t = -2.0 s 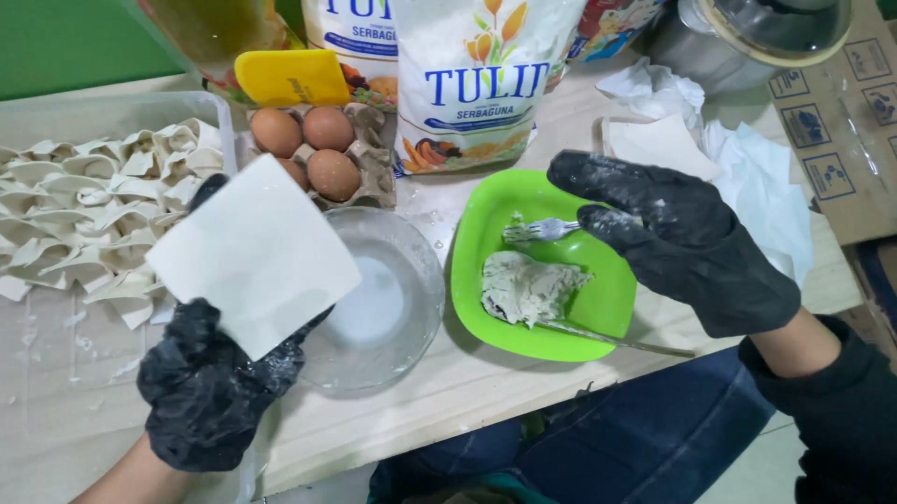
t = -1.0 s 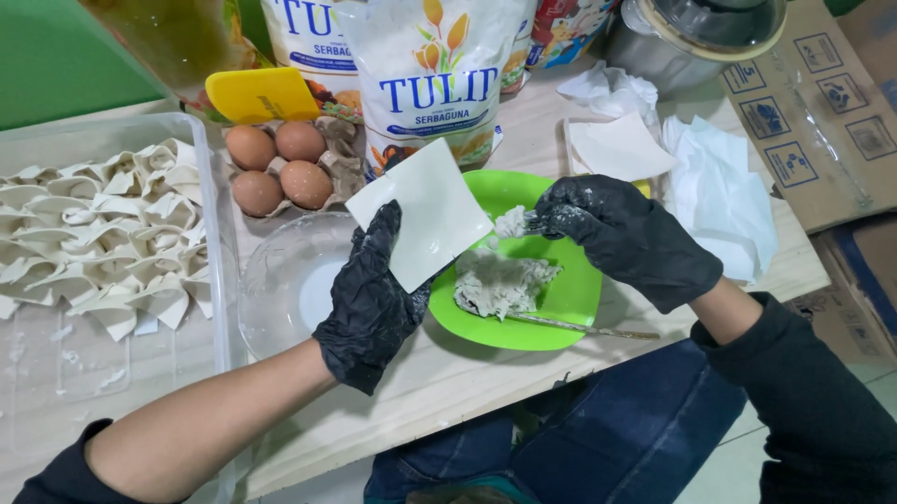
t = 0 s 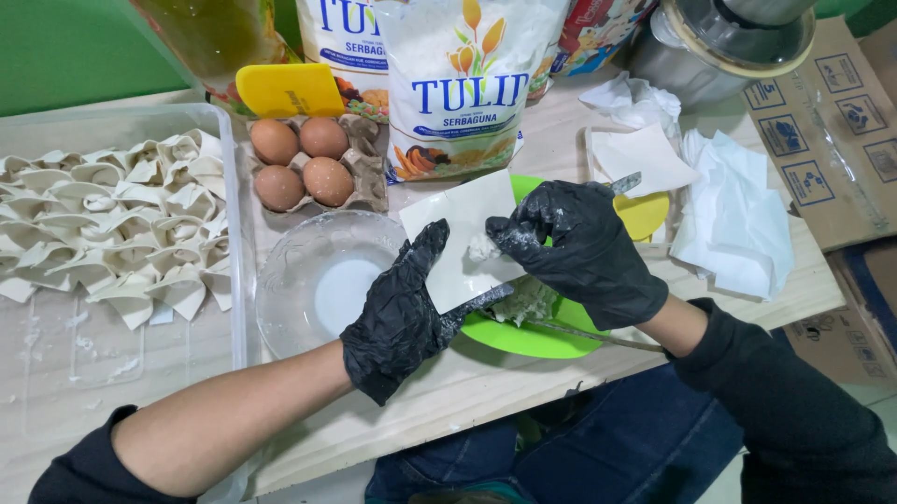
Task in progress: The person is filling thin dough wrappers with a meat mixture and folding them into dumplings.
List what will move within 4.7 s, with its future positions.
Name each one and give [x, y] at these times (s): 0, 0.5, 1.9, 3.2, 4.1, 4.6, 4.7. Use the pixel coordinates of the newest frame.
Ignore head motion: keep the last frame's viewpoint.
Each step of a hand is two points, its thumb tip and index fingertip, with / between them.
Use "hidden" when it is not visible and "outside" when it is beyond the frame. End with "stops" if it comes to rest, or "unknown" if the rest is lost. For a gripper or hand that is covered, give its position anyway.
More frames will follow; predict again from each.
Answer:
square dough wrapper: [464, 241] [469, 243] [444, 219] [480, 262] [485, 246] [472, 254] [468, 252]
metal fork: [558, 214] [560, 210] [593, 211] [605, 243] stops
dollop of meat filling: [482, 246] [480, 247] [469, 222] [498, 261] [497, 249] [486, 263] [481, 255]
left hand: [453, 230]/[441, 217] [484, 300]/[445, 228] [426, 291]/[446, 231] [492, 278]/[492, 237] [473, 270]/[480, 231] [430, 289]/[447, 236] [441, 290]/[441, 238]
right hand: [501, 216]/[524, 228] [484, 221]/[531, 229] [564, 228]/[560, 194] [515, 262]/[491, 254] [565, 238]/[532, 221] [519, 247]/[499, 234] [507, 241]/[497, 221]

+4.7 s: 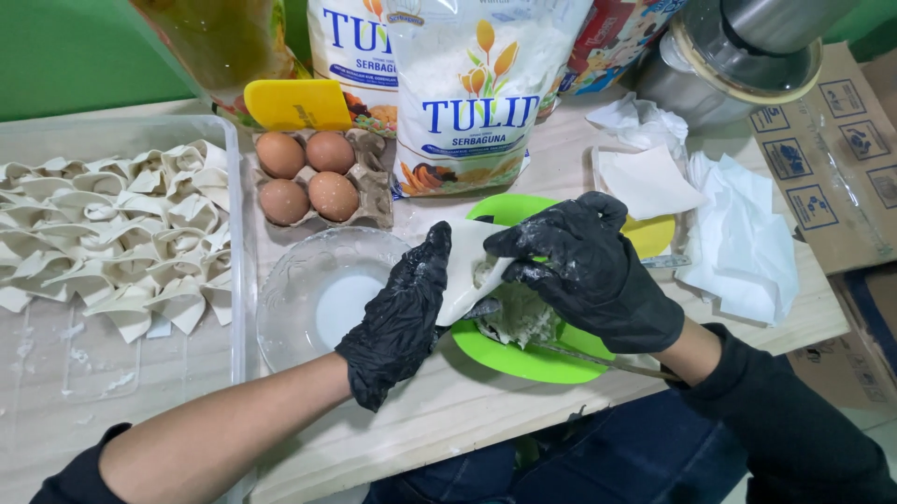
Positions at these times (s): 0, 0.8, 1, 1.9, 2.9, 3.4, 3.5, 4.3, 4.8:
square dough wrapper: [471, 269] [476, 264] [480, 256] [512, 264] [495, 272] [498, 276] [504, 278] [523, 253] [504, 296]
left hand: [442, 305]/[443, 253] [492, 291]/[497, 250] [454, 303]/[486, 278] [492, 302]/[483, 254] [479, 277]/[479, 265] [505, 298]/[489, 252] [498, 300]/[480, 260] [482, 300]/[483, 291] [514, 304]/[510, 259]
right hand: [511, 261]/[502, 239] [489, 240]/[492, 214] [504, 242]/[494, 201] [508, 283]/[521, 214] [521, 253]/[516, 231] [525, 269]/[524, 250] [509, 272]/[508, 242] [530, 219]/[534, 209] [508, 261]/[503, 234]

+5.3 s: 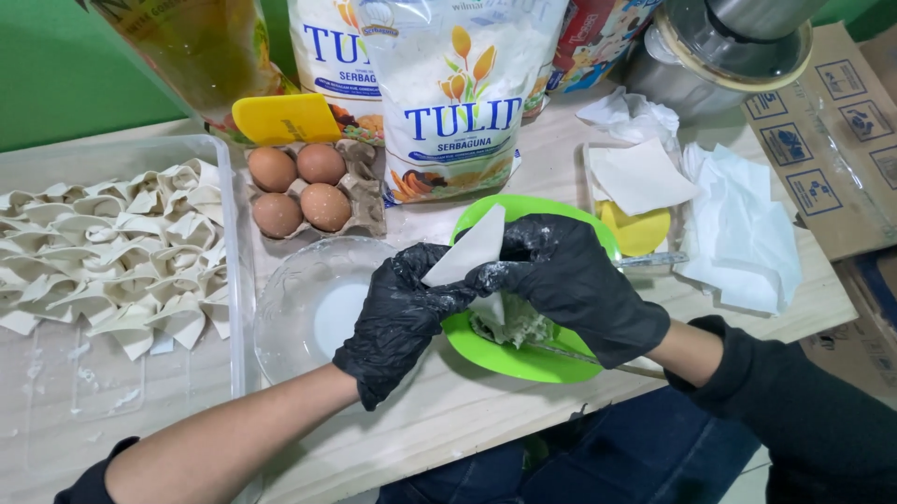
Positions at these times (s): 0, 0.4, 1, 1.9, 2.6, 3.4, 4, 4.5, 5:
square dough wrapper: [474, 258] [439, 247] [427, 256] [430, 259] [425, 251] [462, 245] [472, 270] [472, 279] [470, 280]
left hand: [488, 289]/[484, 262] [460, 266]/[454, 242] [456, 266]/[455, 242] [458, 283]/[457, 264] [449, 256]/[446, 237] [433, 272]/[432, 240] [455, 274]/[451, 251] [455, 270]/[440, 276] [466, 271]/[467, 250]
right hand: [477, 267]/[469, 257] [484, 288]/[473, 220] [481, 301]/[461, 244] [471, 321]/[453, 251] [496, 304]/[474, 255] [501, 221]/[487, 200] [491, 249]/[482, 234] [484, 263]/[479, 245] [484, 267]/[478, 252]

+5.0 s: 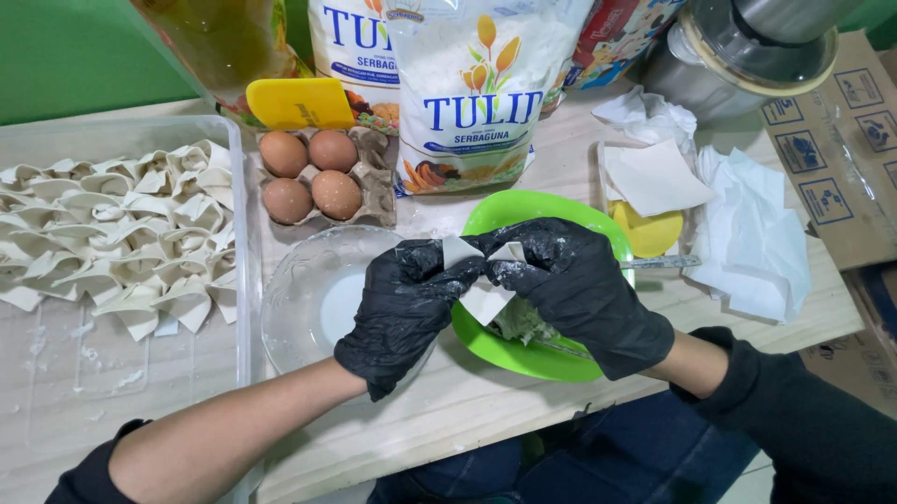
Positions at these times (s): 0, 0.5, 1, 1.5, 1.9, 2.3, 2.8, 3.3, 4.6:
square dough wrapper: [482, 276] [467, 275] [472, 277] [321, 302] [337, 305] [349, 310] [364, 330] [339, 303] [351, 320]
left hand: [479, 266]/[481, 245] [460, 261]/[457, 230] [461, 262]/[472, 235] [320, 265]/[306, 241] [318, 301]/[319, 263] [327, 313]/[329, 271] [337, 339]/[346, 293] [320, 307]/[311, 257] [358, 323]/[363, 303]
right hand: [497, 263]/[492, 248] [479, 265]/[482, 243] [478, 264]/[491, 260] [401, 286]/[383, 263] [392, 290]/[367, 274] [382, 293]/[328, 271] [382, 300]/[331, 277] [362, 307]/[353, 276] [352, 312]/[342, 277]

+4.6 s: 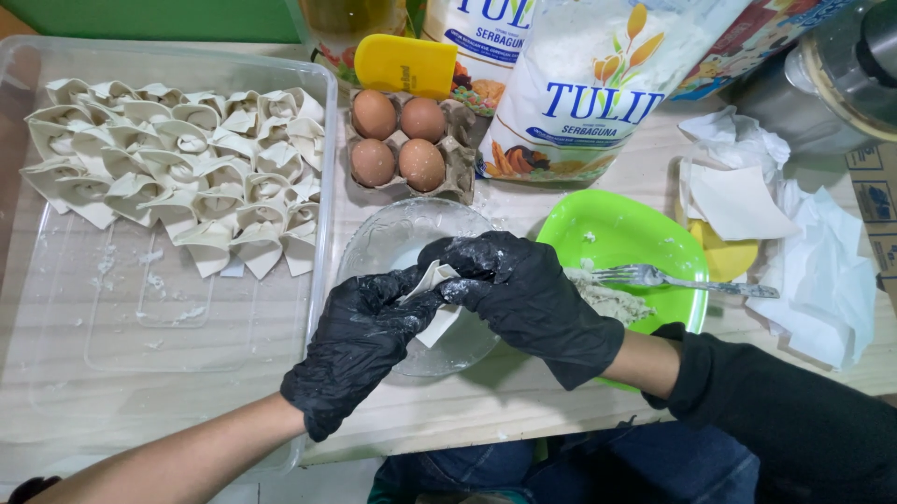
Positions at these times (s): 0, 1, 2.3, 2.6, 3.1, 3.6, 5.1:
square dough wrapper: [433, 297] [422, 300] [151, 251] [151, 242] [163, 233] hidden hidden
left hand: [438, 301]/[443, 281] [452, 302]/[440, 273] [141, 234]/[143, 217] [131, 221]/[141, 217] [154, 220]/[150, 218] [191, 254]/[174, 234] [660, 278]/[675, 236]
right hand: [440, 289]/[433, 252] [412, 254]/[416, 260] [204, 271]/[208, 210] [233, 257]/[232, 209] [210, 268]/[216, 225] [266, 310]/[272, 281] [781, 180]/[780, 167]

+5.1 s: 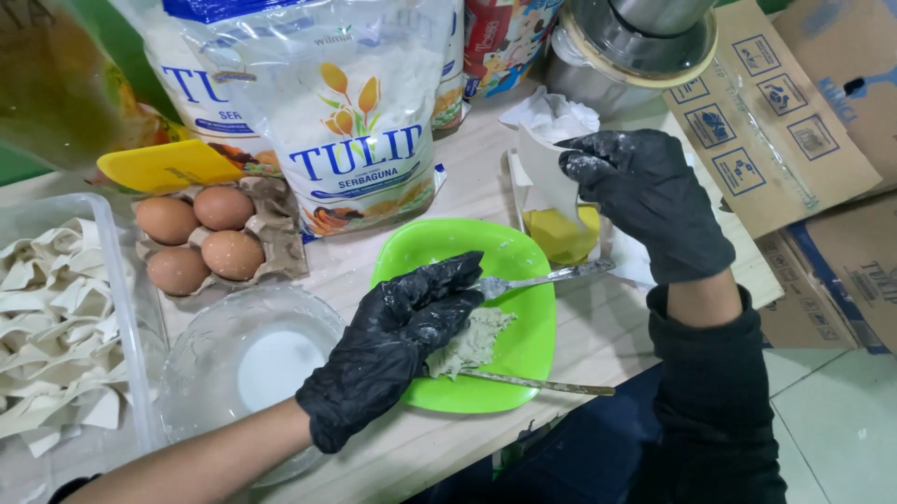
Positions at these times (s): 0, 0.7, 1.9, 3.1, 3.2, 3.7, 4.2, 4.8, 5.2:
square dough wrapper: [552, 174] [439, 242] [409, 264] [441, 294] [444, 259] [199, 229] [172, 283] [259, 307] [226, 292]
square dough wrapper: [555, 174] [448, 239] [474, 256] [566, 192] stops
left hand: [459, 312]/[471, 260] [439, 310]/[411, 242] [396, 233]/[399, 219] [402, 318]/[382, 235] [399, 315]/[384, 247] [176, 240]/[191, 211] [145, 321]/[151, 296] [235, 372]/[199, 312] [200, 349]/[187, 302]
right hand: [564, 167]/[562, 153] [459, 286]/[448, 252] [510, 227]/[505, 216] [477, 278]/[477, 239] [472, 250]/[479, 227] [332, 367]/[282, 281] [276, 446]/[229, 365] [222, 408]/[169, 335] [246, 425]/[193, 358]

